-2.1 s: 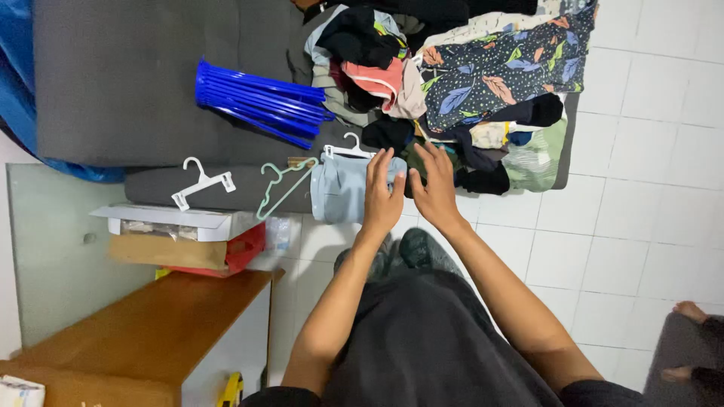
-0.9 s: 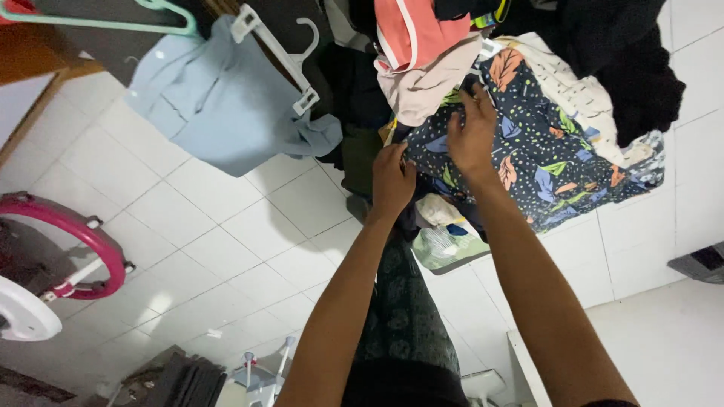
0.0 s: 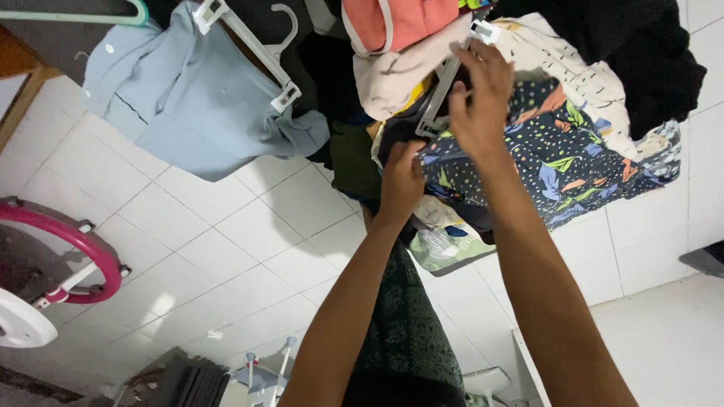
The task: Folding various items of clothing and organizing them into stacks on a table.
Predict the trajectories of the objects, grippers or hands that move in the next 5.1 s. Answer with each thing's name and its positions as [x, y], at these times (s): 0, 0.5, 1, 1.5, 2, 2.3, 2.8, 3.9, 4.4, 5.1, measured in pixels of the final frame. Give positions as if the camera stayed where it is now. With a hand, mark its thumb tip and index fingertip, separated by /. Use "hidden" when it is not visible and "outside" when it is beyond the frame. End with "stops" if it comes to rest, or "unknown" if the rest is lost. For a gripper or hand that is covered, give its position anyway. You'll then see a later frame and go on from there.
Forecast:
navy leaf-print garment: [537, 158] [524, 181] [598, 197] [548, 208] [524, 203] [529, 175] [520, 195] [502, 160] [456, 154] [243, 221]
off-white plastic hanger: hidden [482, 132] [475, 189] [426, 202] [426, 221] [439, 199] [462, 190] [617, 55] [202, 209] [158, 29]
left hand: [416, 159]/[423, 144] [400, 173]/[405, 165] [416, 159]/[408, 148] [376, 156]/[380, 154] [383, 158]/[383, 152] [352, 142]/[355, 138] [375, 125]/[385, 94] [371, 123]/[364, 109] [441, 184]/[439, 126] [189, 215]/[219, 219]
right hand: [458, 84]/[459, 50] [532, 104]/[533, 123] [509, 144]/[526, 152] [508, 149]/[510, 136] [507, 135]/[508, 127] [678, 54]/[667, 61] [566, 117]/[538, 125] outside [603, 130]/[511, 124] [351, 30]/[315, 31]

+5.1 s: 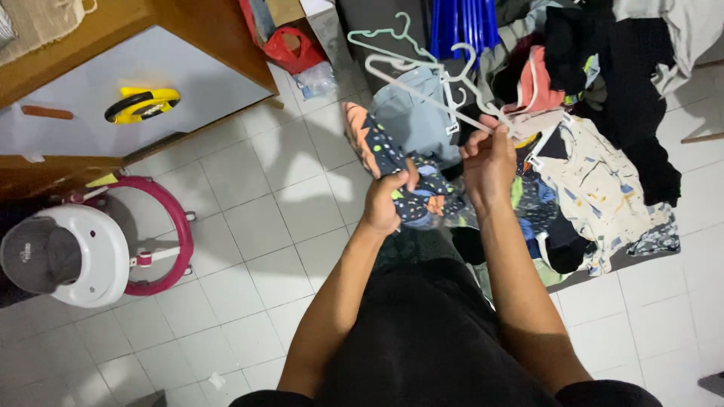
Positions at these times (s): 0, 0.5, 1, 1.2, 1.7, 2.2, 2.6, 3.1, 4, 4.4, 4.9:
navy leaf-print garment: [419, 192] [380, 182] [376, 169] [376, 165] [376, 150] [419, 164] [426, 157] [320, 120] outside outside outside
off-white plastic hanger: [439, 90] [390, 106] [383, 98] [383, 99] outside stops
left hand: [404, 174]/[407, 186] [374, 177]/[378, 187] [372, 170]/[374, 179] [372, 165]/[374, 172] [387, 150]/[389, 149] [386, 197]/[370, 151] [345, 187]/[330, 151] [214, 153]/[212, 134] [39, 38]/outside outside unknown
right hand: [508, 125]/[484, 120] [443, 125]/[431, 127] [430, 116]/[418, 119] [429, 122]/[423, 129] [392, 166]/[387, 139] [451, 152]/[446, 150] [454, 171]/[447, 138] [377, 84]/[368, 56] [72, 5]/outside [141, 73]/[117, 19] outside

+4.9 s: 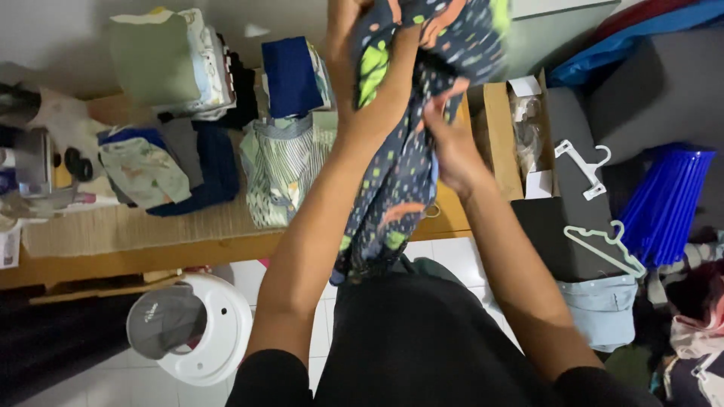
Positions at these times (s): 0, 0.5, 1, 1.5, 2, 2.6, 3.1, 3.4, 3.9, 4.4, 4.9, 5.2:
navy leaf-print garment: [402, 136] [423, 130] [418, 130] [408, 129] [427, 141] [412, 140] [391, 176] [375, 160] [381, 141] [379, 180] [386, 168] [383, 185]
left hand: [411, 19]/[391, 7] [414, 108]/[404, 78] [365, 170]/[366, 163] [382, 186]/[377, 168] [364, 168]/[361, 152] [321, 148]/[314, 125] [418, 174]/[426, 159] [419, 174]/[425, 158] [383, 194]/[387, 182] [381, 198]/[385, 186] [376, 199]/[379, 188] [372, 199]/[376, 188]
right hand: [429, 108]/[424, 109] [458, 109]/[460, 100] [371, 219]/[374, 200] [411, 174]/[408, 178] [517, 175]/[511, 177] [476, 168]/[468, 160] [412, 325]/[411, 323] [421, 275]/[410, 273] [411, 185]/[400, 177] [412, 281]/[392, 274] [385, 227]/[384, 228] [384, 326]/[392, 321]

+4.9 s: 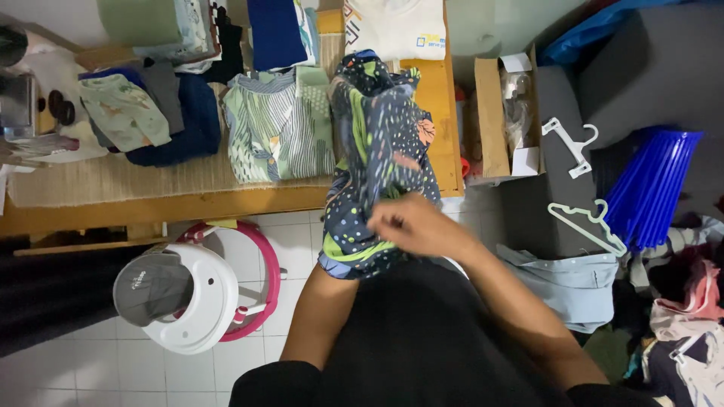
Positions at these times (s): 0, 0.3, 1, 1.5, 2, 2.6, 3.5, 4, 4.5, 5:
navy leaf-print garment: [379, 170] [375, 187] [402, 181] [430, 232] [438, 199] [512, 172] [480, 176] [476, 185] [471, 180] [476, 176]
left hand: [367, 202]/[371, 190] [364, 201]/[368, 190] [387, 180]/[395, 165] [388, 196]/[400, 180] [306, 119]/[306, 95] [485, 177]/[491, 148] [465, 134]/[473, 136] [430, 189]/[425, 158] [381, 167]/[385, 147] [347, 155]/[357, 131]
right hand: [375, 228]/[373, 229] [370, 329]/[378, 325] [511, 146]/[507, 144] [591, 159]/[593, 159] [600, 188]/[596, 190] [551, 171]/[543, 147] [510, 148]/[523, 146] [566, 149]/[567, 135] [593, 160]/[581, 138] [623, 147]/[625, 139]

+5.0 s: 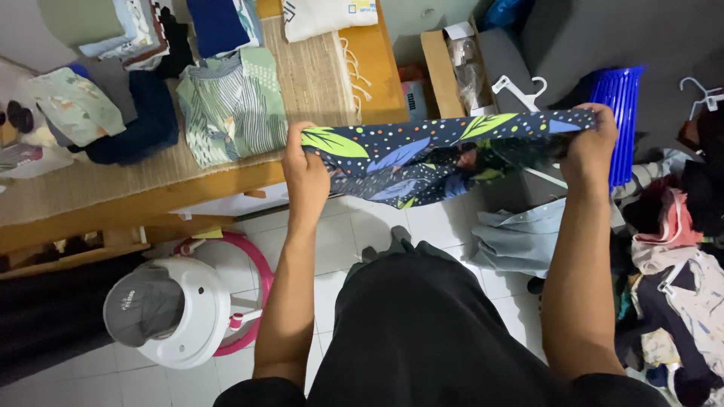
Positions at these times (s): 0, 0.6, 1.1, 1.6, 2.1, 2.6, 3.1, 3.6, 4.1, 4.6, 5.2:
navy leaf-print garment: [441, 158] [428, 172] [421, 168] [417, 159] [415, 149] [378, 119] [371, 109] [366, 54] [380, 80] [380, 132] [376, 147]
left hand: [308, 151]/[315, 125] [288, 162]/[295, 151] [264, 156]/[262, 134] [241, 147]/[240, 133] [182, 142]/[179, 121] [63, 121]/[49, 66] outside outside [152, 75]/[156, 62] [291, 203]/[288, 193] [274, 120]/[265, 122]
right hand: [578, 115]/[579, 107] [567, 148]/[566, 133] [580, 138]/[584, 128] [597, 126]/[594, 117] [655, 122]/[628, 116] [652, 89]/[627, 64] outside outside [643, 2]/outside [517, 142]/[502, 134] [500, 144]/[489, 136]

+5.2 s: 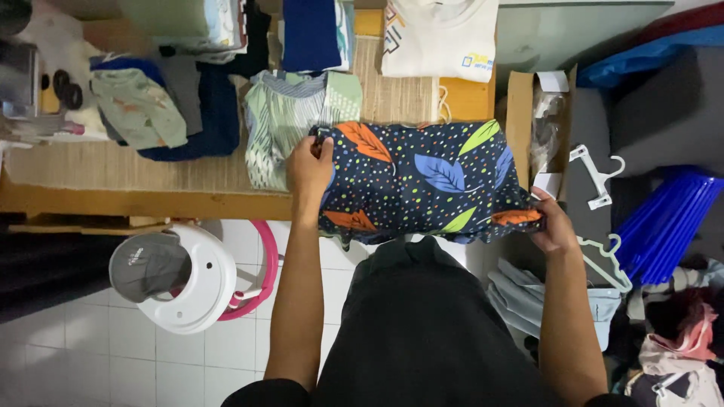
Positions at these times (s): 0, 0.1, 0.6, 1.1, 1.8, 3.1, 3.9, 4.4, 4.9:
navy leaf-print garment: [419, 181] [420, 181] [397, 200] [399, 200] [420, 188] [443, 244] [461, 219] [439, 123] [481, 96]
left hand: [328, 138]/[318, 139] [329, 139]/[321, 148] [295, 158]/[309, 152] [292, 167]/[288, 156] [299, 172]/[308, 164] [322, 226]/[329, 203] [246, 181]/[245, 160] outside [161, 173]/[144, 149]
right hand: [541, 200]/[531, 189] [540, 202]/[527, 187] [505, 210]/[492, 206] [506, 167]/[488, 170] [554, 151]/[539, 141] [577, 236]/[569, 225] [669, 217]/[671, 199] unknown

